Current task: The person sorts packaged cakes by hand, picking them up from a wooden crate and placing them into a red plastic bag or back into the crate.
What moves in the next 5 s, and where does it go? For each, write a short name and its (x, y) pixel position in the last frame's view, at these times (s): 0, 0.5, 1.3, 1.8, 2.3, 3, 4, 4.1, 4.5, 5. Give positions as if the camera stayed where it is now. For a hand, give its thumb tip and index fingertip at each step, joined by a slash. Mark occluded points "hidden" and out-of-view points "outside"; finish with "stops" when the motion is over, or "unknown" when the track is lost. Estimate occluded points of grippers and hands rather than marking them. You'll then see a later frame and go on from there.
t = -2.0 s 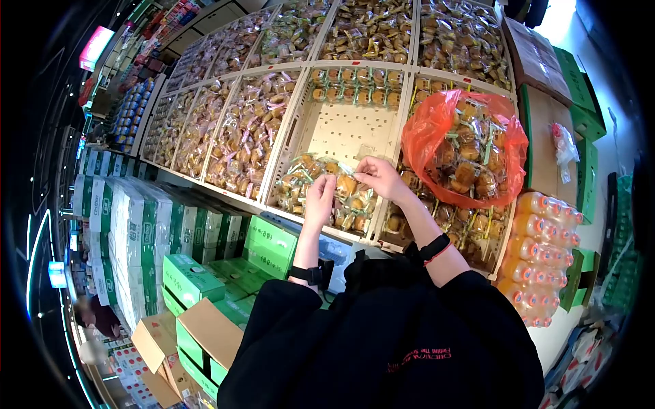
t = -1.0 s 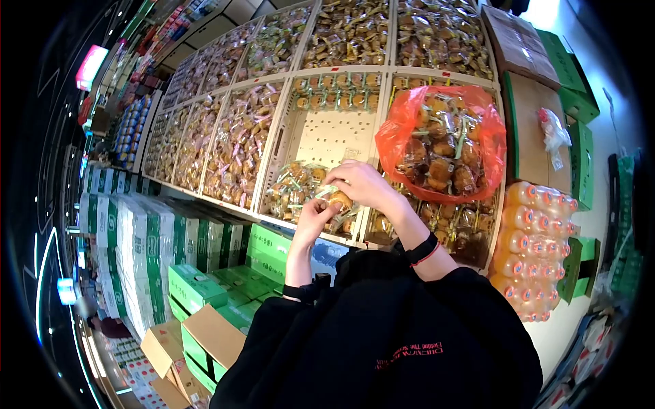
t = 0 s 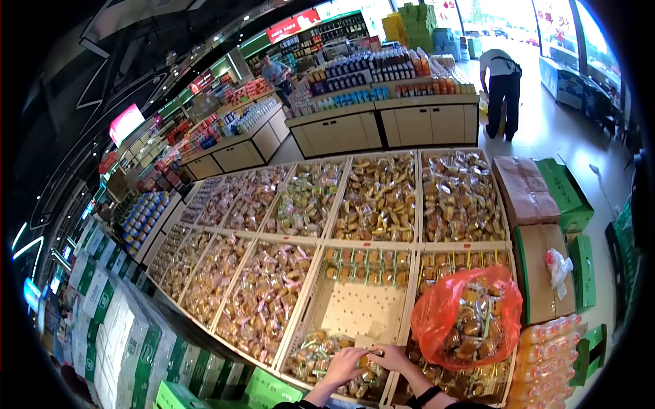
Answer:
small cake in clear green-edged wrapper: (364, 359) (327, 270) stops
left hand: (364, 364)/(365, 346) (332, 277)/(333, 267) (328, 270)/(331, 261) (336, 284)/(337, 273) (343, 350)/(340, 336) (340, 349)/(337, 343) (371, 376)/(358, 355) (370, 377)/(357, 357) (372, 377)/(358, 359) (366, 364)/(364, 362)
right hand: (369, 354)/(371, 349) (387, 343)/(389, 342) (388, 345)/(388, 344) (387, 345)/(387, 343) (386, 346)/(387, 344) (387, 358)/(388, 353) (381, 352)/(377, 354) (380, 354)/(377, 356) (383, 355)/(385, 354) (367, 359)/(370, 350)

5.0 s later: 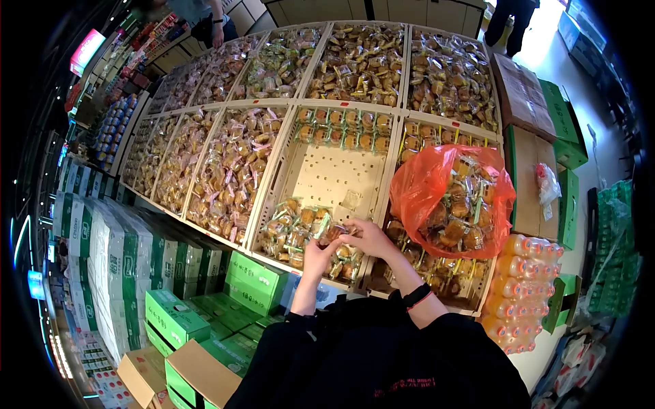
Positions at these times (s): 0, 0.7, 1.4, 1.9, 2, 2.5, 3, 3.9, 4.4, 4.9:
small cake in clear green-edged wrapper: (334, 234) (326, 166) (314, 130) stops
small cake in clear green-edged wrapper: hidden hidden hidden hidden hidden hidden (320, 213) (353, 224) (338, 233) (322, 177)
left hand: (340, 237)/(338, 235) (327, 171)/(330, 156) (316, 134)/(319, 124) (323, 143)/(309, 126) (321, 144)/(309, 126) (319, 204)/(314, 191) (320, 219)/(322, 205) (353, 234)/(346, 207) (336, 239)/(331, 221) (325, 183)/(319, 167)
right hand: (342, 231)/(345, 220) (359, 210)/(362, 209) (361, 208)/(365, 209) (360, 208)/(364, 209) (360, 208)/(364, 208) (361, 211)/(364, 212) (363, 221)/(363, 219) (361, 218)/(361, 222) (348, 226)/(354, 228) (354, 229)/(358, 226)

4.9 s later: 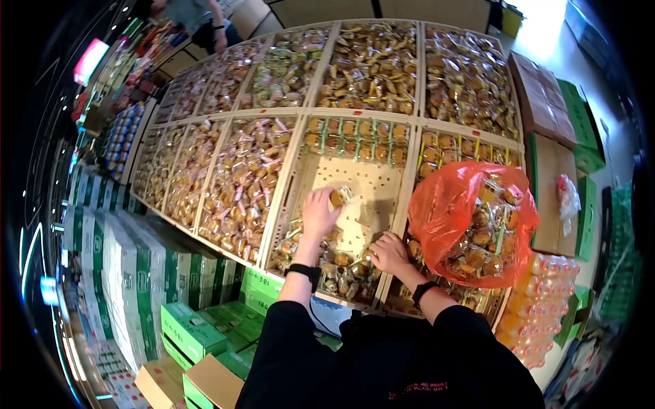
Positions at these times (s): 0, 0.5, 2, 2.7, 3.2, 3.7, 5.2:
small cake in clear green-edged wrapper: (337, 197) (348, 147) stops
small cake in clear green-edged wrapper: hidden hidden hidden hidden (370, 258) (364, 263) (373, 187)
left hand: (339, 204)/(333, 187) (347, 152)/(349, 138) (369, 154)/(363, 152) (349, 259)/(348, 253) (377, 275)/(370, 265) (363, 267)/(357, 263) (375, 194)/(374, 174)
right hand: (371, 251)/(374, 248) (374, 249)/(377, 248) (373, 251)/(377, 248) (376, 252)/(379, 254) (386, 253)/(381, 252) (374, 260)/(373, 256) (372, 263)/(376, 260)

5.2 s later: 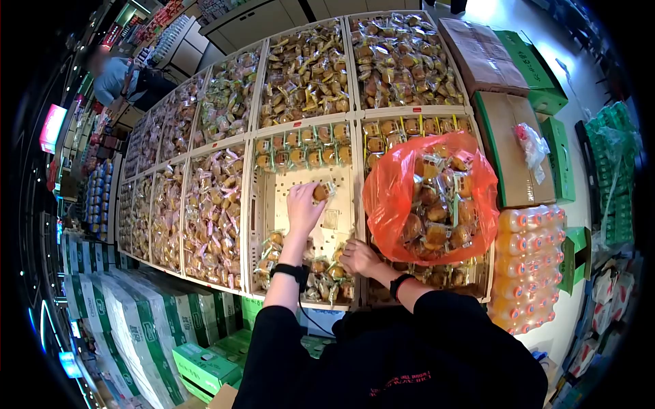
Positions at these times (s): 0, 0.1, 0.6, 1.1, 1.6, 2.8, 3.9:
small cake in clear green-edged wrapper: (321, 192) (325, 177) (342, 151) stops
small cake in clear green-edged wrapper: hidden hidden hidden hidden hidden (326, 289) (345, 280)
left hand: (324, 198)/(317, 180) (327, 183)/(323, 165) (342, 154)/(341, 140) (340, 161)/(342, 146) (344, 159)/(346, 140) (331, 293)/(330, 284) (349, 295)/(330, 278)
right hand: (343, 263)/(345, 259) (344, 262)/(347, 259) (347, 261)/(347, 257) (345, 261)/(346, 258) (345, 263)/(346, 259) (343, 274)/(343, 273) (340, 278)/(328, 275)

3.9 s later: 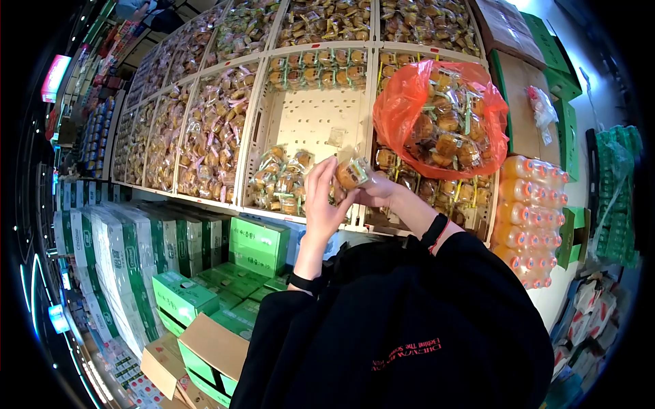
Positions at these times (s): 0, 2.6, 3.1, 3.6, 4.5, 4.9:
small cake in clear green-edged wrapper: (351, 173) (339, 70) stops
small cake in clear green-edged wrapper: hidden hidden hidden hidden (329, 154) (342, 161)
left hand: (354, 189)/(337, 158) (344, 75)/(347, 64) (345, 118)/(346, 103) (344, 184)/(333, 165) (324, 158)/(321, 161) (332, 167)/(329, 170)

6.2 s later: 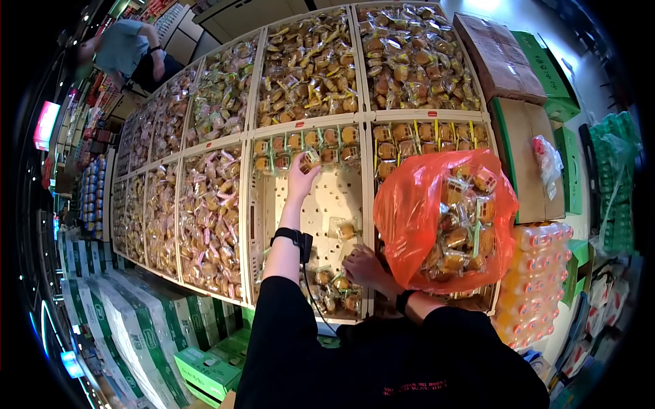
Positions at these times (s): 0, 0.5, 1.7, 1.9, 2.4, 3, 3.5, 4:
small cake in clear green-edged wrapper: (346, 231) (346, 231) (346, 231) (346, 231) (341, 235) (334, 260) (329, 292) (325, 282)
left hand: (319, 165)/(306, 150) (315, 163)/(309, 144) (326, 179)/(320, 153) (340, 211)/(336, 194) (346, 243)/(329, 223) (341, 281)/(322, 262) (334, 300)/(323, 282) (327, 290)/(319, 273)
right hand: (346, 267)/(350, 264) (346, 267)/(349, 264) (348, 268)/(350, 265) (347, 269)/(352, 267) (343, 267)/(344, 263) (335, 264)/(336, 255) (333, 283)/(339, 279) (334, 270)/(336, 267)

